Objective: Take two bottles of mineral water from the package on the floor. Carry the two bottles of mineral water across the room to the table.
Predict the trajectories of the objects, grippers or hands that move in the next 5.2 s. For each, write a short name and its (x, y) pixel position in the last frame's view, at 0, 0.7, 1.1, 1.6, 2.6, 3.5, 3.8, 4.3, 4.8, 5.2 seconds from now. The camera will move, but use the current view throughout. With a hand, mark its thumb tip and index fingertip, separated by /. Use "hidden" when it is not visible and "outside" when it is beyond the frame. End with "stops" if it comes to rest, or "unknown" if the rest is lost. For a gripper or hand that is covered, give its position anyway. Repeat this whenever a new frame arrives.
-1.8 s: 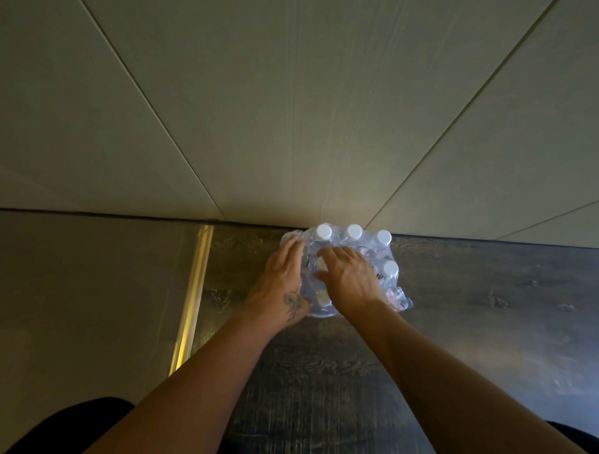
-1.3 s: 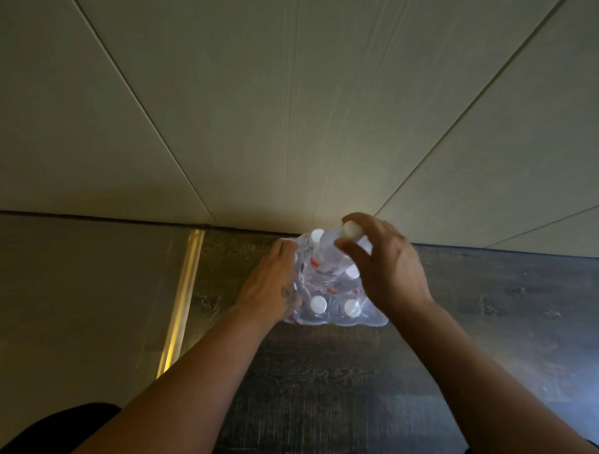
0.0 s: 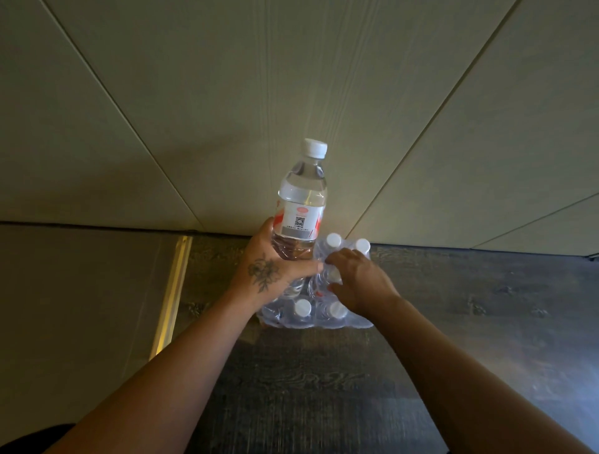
clear water bottle with red and white label: (299, 219) (302, 215) (298, 207) (308, 206) (315, 205) (301, 219) (297, 268) hidden hidden hidden
clear water bottle with red and white label: (334, 277) (330, 276) (352, 222) (351, 218) (358, 216) (379, 232) (403, 260) hidden hidden hidden
left hand: (326, 267)/(298, 220) (330, 263)/(300, 214) (312, 264)/(305, 241) (335, 256)/(310, 206) (342, 260)/(320, 211) (327, 254)/(306, 229) (313, 293)/(308, 281) unknown
right hand: (328, 285)/(326, 259) (328, 266)/(335, 247) (368, 182)/(373, 174) (357, 187)/(363, 174) (330, 239)/(345, 209) (368, 244)/(353, 236) (394, 263)/(362, 251) unknown

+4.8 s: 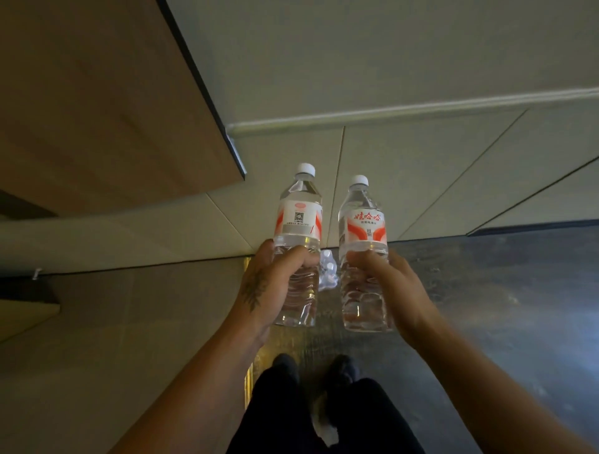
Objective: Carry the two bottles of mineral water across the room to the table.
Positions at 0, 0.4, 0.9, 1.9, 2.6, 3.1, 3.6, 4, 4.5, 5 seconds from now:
clear water bottle with red and white label: (299, 243) (402, 278) outside outside outside hidden hidden hidden hidden hidden
clear water bottle with red and white label: (364, 253) (505, 333) outside hidden hidden hidden hidden hidden hidden hidden
left hand: (318, 261)/(311, 249) (426, 325)/(404, 273) outside unknown
right hand: (357, 257)/(352, 253) (489, 347)/(471, 315) outside unknown

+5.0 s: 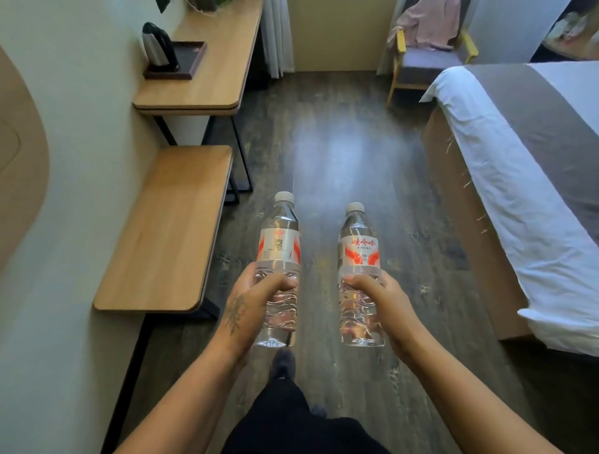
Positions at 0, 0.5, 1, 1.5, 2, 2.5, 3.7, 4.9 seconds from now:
clear water bottle with red and white label: (279, 268) (286, 141) (299, 72) (312, 30) (303, 4) outside outside outside
clear water bottle with red and white label: (359, 274) (340, 149) (344, 81) (348, 39) (333, 10) outside outside outside
left hand: (290, 284)/(285, 268) (293, 144)/(289, 148) (305, 70)/(301, 79) (319, 26)/(312, 40) outside/(304, 12) outside outside outside
right hand: (348, 281)/(347, 271) (332, 149)/(333, 155) (337, 77)/(338, 88) (343, 34)/(342, 47) (328, 4)/(328, 21) outside outside outside

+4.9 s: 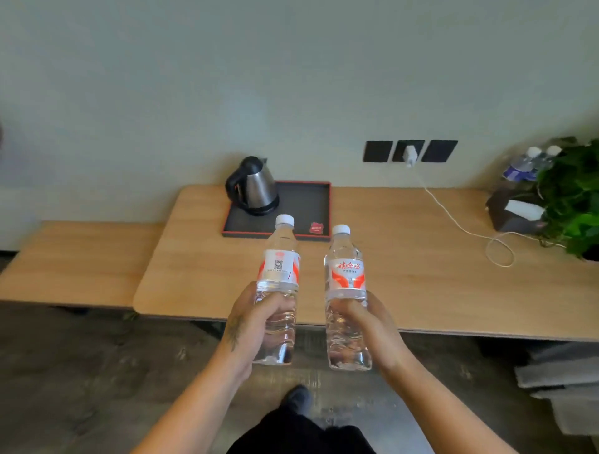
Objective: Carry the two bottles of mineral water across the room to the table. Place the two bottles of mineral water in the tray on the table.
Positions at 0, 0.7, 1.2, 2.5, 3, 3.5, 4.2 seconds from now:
clear water bottle with red and white label: (279, 288) (282, 226) (287, 169) (306, 174) (306, 170) (305, 162) (305, 163)
clear water bottle with red and white label: (345, 297) (331, 230) (319, 176) (325, 175) (324, 170) (322, 165) (322, 165)
left hand: (291, 304)/(287, 288) (291, 235)/(289, 231) (292, 176)/(291, 175) (309, 188)/(305, 170) (311, 181)/(305, 165) (301, 152)/(313, 147) (310, 153)/(306, 148)
right hand: (336, 307)/(336, 298) (324, 231)/(325, 236) (312, 178)/(315, 187) (316, 184)/(326, 171) (316, 181)/(326, 165) (325, 155)/(322, 149) (327, 155)/(324, 153)

